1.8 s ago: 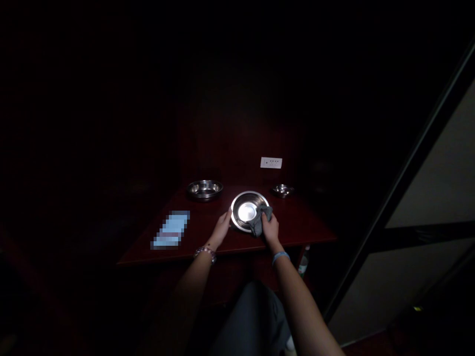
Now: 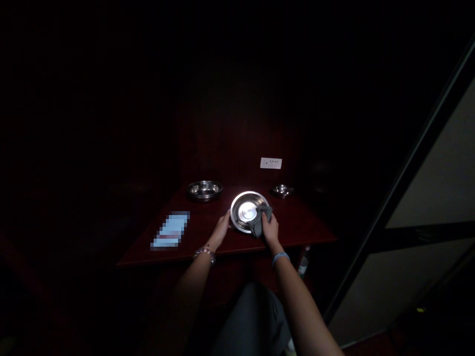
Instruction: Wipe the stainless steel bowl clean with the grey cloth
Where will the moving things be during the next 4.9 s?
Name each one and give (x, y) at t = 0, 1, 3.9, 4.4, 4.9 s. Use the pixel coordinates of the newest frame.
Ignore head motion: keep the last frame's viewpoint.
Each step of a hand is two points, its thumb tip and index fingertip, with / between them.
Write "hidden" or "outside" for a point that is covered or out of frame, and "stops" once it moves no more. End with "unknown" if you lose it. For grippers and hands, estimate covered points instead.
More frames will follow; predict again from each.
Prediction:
left hand: (231, 208)/(236, 218) (231, 208)/(236, 219) (245, 220)/(234, 203) (245, 222)/(236, 207) (237, 219)/(237, 206)

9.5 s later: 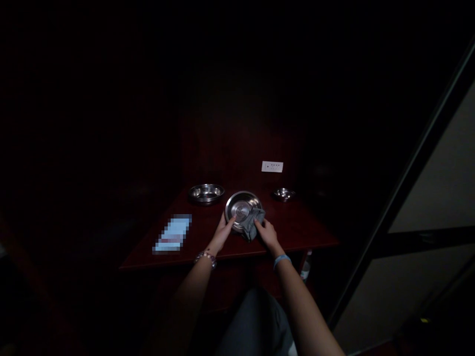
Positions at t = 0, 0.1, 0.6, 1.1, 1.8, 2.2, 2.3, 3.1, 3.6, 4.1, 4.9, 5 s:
left hand: (236, 215)/(232, 206) (237, 215)/(232, 206) (245, 221)/(240, 209) (243, 224)/(241, 213) (242, 219)/(236, 208) (249, 230)/(240, 214) (248, 228)/(242, 214) (243, 219)/(233, 207) (248, 226)/(238, 216) (240, 221)/(237, 208) (250, 226)/(237, 210) (249, 227)/(238, 211)
right hand: (254, 219)/(254, 221) (254, 219)/(254, 220) (256, 220)/(256, 219) (254, 220)/(257, 217) (260, 220)/(261, 217) (261, 219)/(262, 215) (260, 219)/(262, 215) (262, 219)/(263, 214) stops

